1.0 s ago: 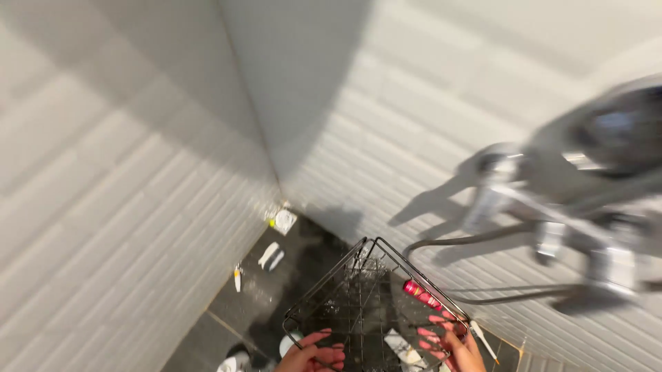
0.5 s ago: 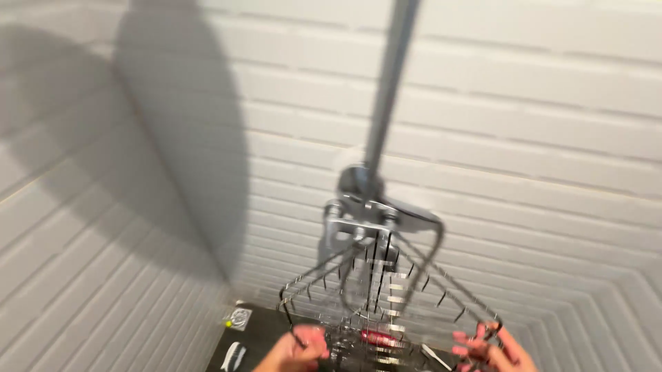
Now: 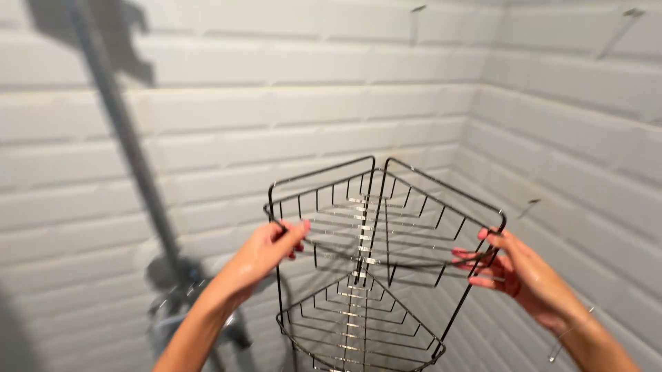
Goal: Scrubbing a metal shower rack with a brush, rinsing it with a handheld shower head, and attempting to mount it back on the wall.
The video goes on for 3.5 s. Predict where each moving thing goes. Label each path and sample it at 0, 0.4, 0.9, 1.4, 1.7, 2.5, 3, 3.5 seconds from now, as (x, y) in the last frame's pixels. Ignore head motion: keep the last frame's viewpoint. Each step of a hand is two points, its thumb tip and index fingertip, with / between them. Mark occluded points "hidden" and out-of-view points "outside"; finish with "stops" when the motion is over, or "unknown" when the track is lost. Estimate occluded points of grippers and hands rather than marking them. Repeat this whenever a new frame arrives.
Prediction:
black wire corner shower rack: (370, 277) (451, 135) (494, 74) (427, 104) (430, 117) (465, 94) (468, 103) (467, 111)
left hand: (305, 225)/(304, 242) (387, 28)/(367, 54) outside outside/(360, 20) (374, 27)/(368, 45) (413, 75)/(393, 45) (402, 195)/(405, 168) (396, 193)/(403, 174)
right hand: (494, 239)/(478, 236) (640, 38)/(620, 49) outside outside/(548, 13) (555, 19)/(540, 35) (636, 53)/(638, 32) (537, 213)/(540, 187) (532, 209)/(543, 198)

